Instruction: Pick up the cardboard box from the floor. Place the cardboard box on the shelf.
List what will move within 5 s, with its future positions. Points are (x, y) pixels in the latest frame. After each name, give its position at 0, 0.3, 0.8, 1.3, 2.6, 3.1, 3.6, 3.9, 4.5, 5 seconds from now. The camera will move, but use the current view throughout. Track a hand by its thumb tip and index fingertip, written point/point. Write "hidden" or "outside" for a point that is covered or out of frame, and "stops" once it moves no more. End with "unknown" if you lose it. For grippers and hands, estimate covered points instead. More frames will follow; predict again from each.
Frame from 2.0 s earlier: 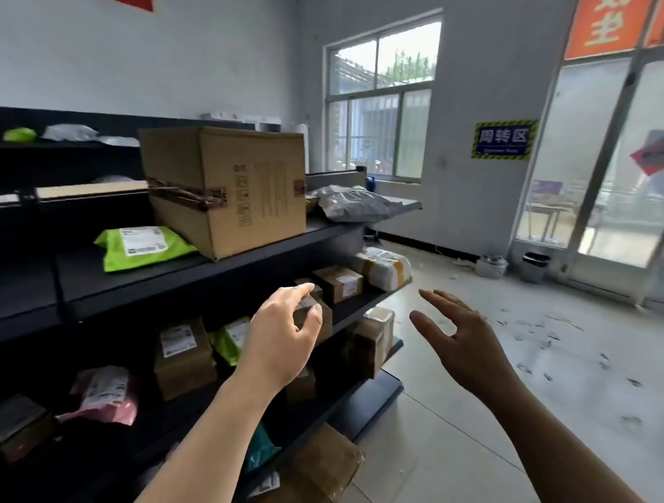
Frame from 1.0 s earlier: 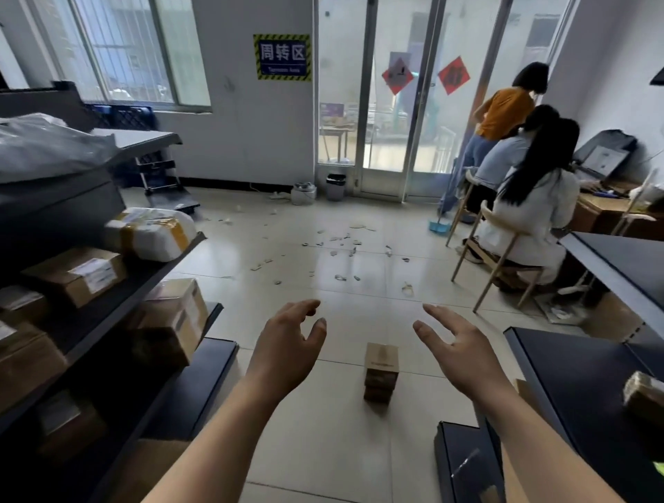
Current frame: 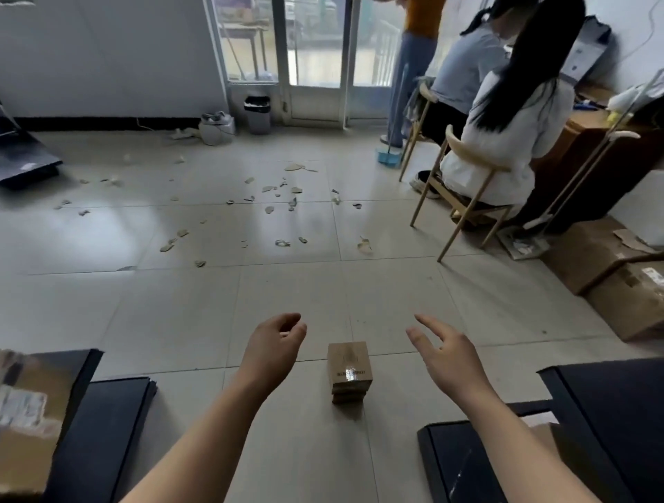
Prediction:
cardboard box with LED bulb print and white shipping label: (350, 368) (350, 368) (350, 368) (350, 366) (352, 336) (358, 292) (361, 243) (361, 219) (338, 227) (302, 237)
left hand: (303, 321)/(300, 310) (317, 306)/(316, 298) (332, 339)/(328, 331) (341, 361)/(335, 348) (342, 331)/(339, 314) (344, 279)/(341, 259) (342, 215)/(338, 192) (340, 181)/(334, 154) (307, 181)/(298, 148) (267, 221)/(231, 137)
right hand: (408, 326)/(413, 310) (384, 317)/(390, 306) (368, 343)/(373, 335) (360, 358)/(363, 345) (364, 330)/(368, 315) (374, 277)/(378, 260) (383, 214)/(388, 194) (389, 178)/(395, 156) (368, 176)/(374, 148) (316, 226)/(344, 142)

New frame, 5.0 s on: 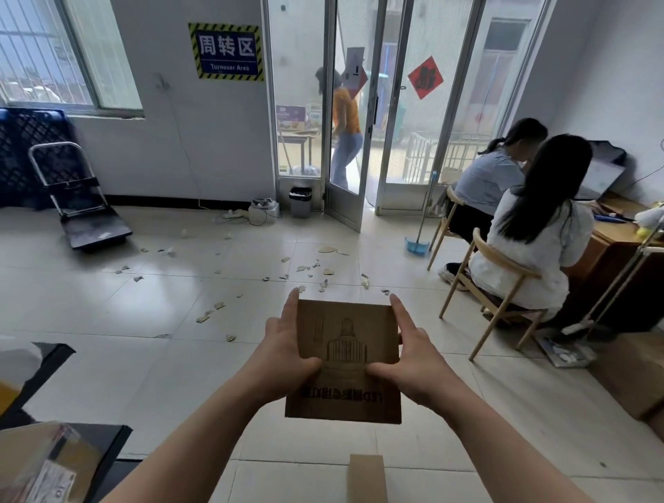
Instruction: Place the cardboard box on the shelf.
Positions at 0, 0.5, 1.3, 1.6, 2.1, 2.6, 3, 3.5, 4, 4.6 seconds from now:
cardboard box with LED bulb print and white shipping label: (345, 361) (323, 364) (327, 352) (334, 348) (316, 366) (322, 375) (310, 357) (296, 368) (302, 367) (305, 349)
left hand: (321, 355)/(300, 282) (299, 330)/(291, 327) (305, 356)/(279, 315) (313, 351)/(292, 309) (280, 333)/(269, 340) (276, 334)/(270, 363) (298, 339)/(266, 317) (290, 338)/(245, 305) (274, 318)/(220, 315) (290, 341)/(270, 295)
right hand: (363, 364)/(389, 290) (348, 358)/(361, 328) (347, 364)/(364, 331) (346, 370)/(389, 307) (345, 349)/(366, 346) (363, 343)/(367, 366) (344, 349)/(349, 321) (327, 351)/(363, 297) (314, 363)/(358, 313) (345, 311)/(353, 310)

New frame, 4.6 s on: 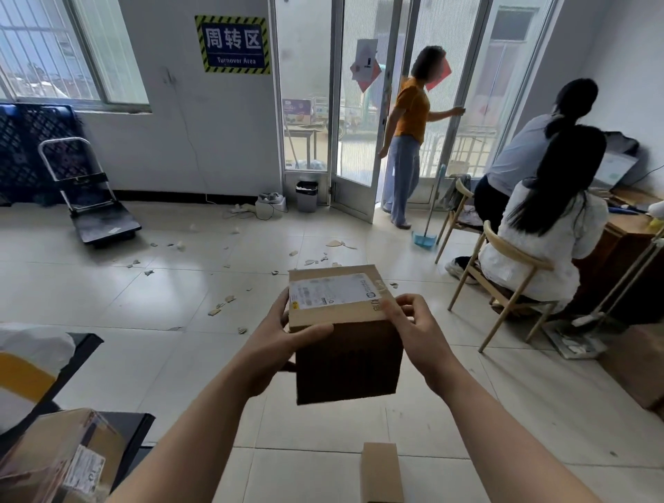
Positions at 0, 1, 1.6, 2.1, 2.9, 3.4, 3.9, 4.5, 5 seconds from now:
cardboard box with LED bulb print and white shipping label: (343, 334) (333, 336) (324, 347) (318, 351) (303, 350) (299, 355) (303, 346) outside hidden
left hand: (332, 326)/(308, 283) (285, 291)/(266, 267) (296, 322)/(276, 287) (288, 353)/(270, 303) (266, 357)/(248, 306) (260, 365)/(244, 312) (270, 353)/(240, 310) outside unknown
right hand: (382, 298)/(387, 298) (359, 317)/(386, 296) (351, 330)/(360, 304) (346, 360)/(368, 308) (342, 362)/(352, 310) (337, 368)/(348, 313) (340, 345)/(342, 295) (205, 470)/(181, 412) unknown

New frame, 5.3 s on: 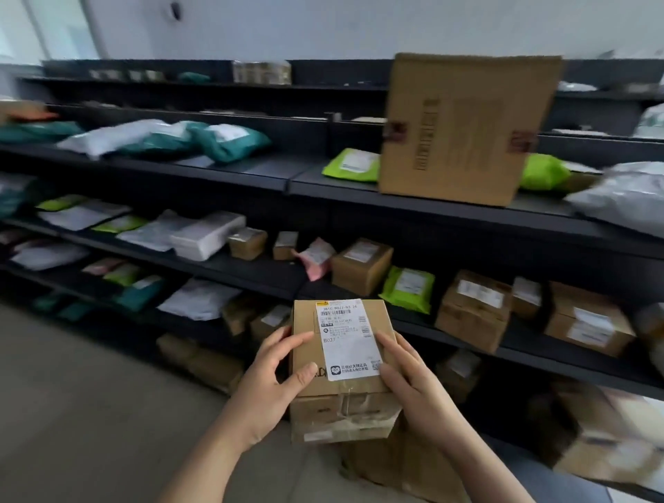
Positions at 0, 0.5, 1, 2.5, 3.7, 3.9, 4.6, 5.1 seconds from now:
cardboard box with LED bulb print and white shipping label: (344, 369) (128, 379) (62, 329) outside outside outside outside outside
left hand: (317, 366)/(317, 333) (91, 385)/(84, 357) (21, 338)/(11, 318) outside outside outside outside outside
right hand: (377, 361)/(370, 326) (161, 350)/(147, 325) (84, 301)/(65, 288) outside outside outside outside outside

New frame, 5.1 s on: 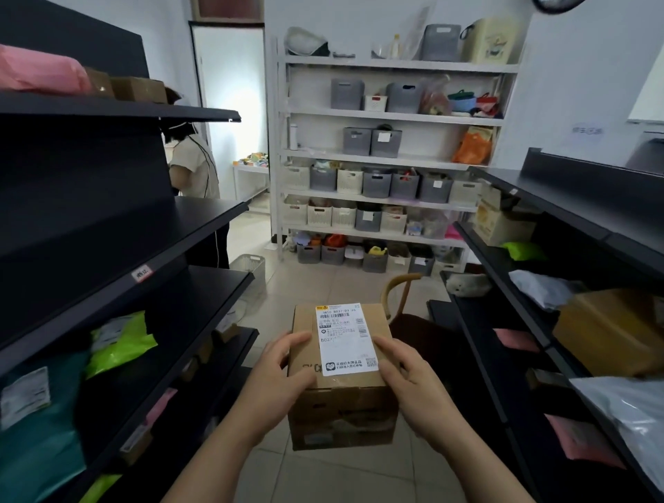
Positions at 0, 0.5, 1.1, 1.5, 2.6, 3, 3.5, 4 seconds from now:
cardboard box with LED bulb print and white shipping label: (342, 374) (303, 315) (234, 292) (224, 292) (131, 220) (90, 216) (75, 219) (68, 215)
left hand: (314, 369)/(312, 330) (280, 309)/(275, 281) (215, 287)/(205, 269) (208, 293)/(191, 278) (103, 226)/(61, 208) (56, 205)/(18, 192) (38, 202)/(6, 196) (27, 197)/outside
right hand: (376, 353)/(370, 326) (326, 288)/(320, 274) (249, 261)/(240, 253) (235, 264)/(222, 260) (138, 200)/(114, 191) (99, 188)/(79, 183) (80, 186)/(61, 186) (67, 183)/(50, 184)

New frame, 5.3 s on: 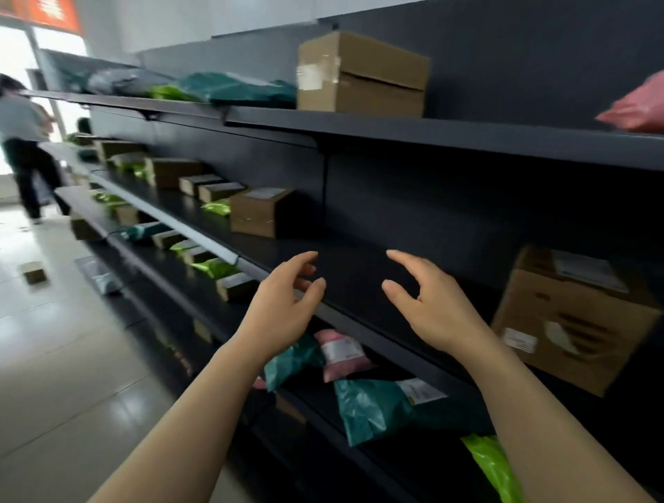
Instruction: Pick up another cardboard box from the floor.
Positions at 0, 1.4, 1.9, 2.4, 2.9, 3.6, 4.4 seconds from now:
left hand: (324, 276)/(318, 247) outside outside outside outside outside outside
right hand: (384, 277)/(386, 244) outside outside outside outside outside outside

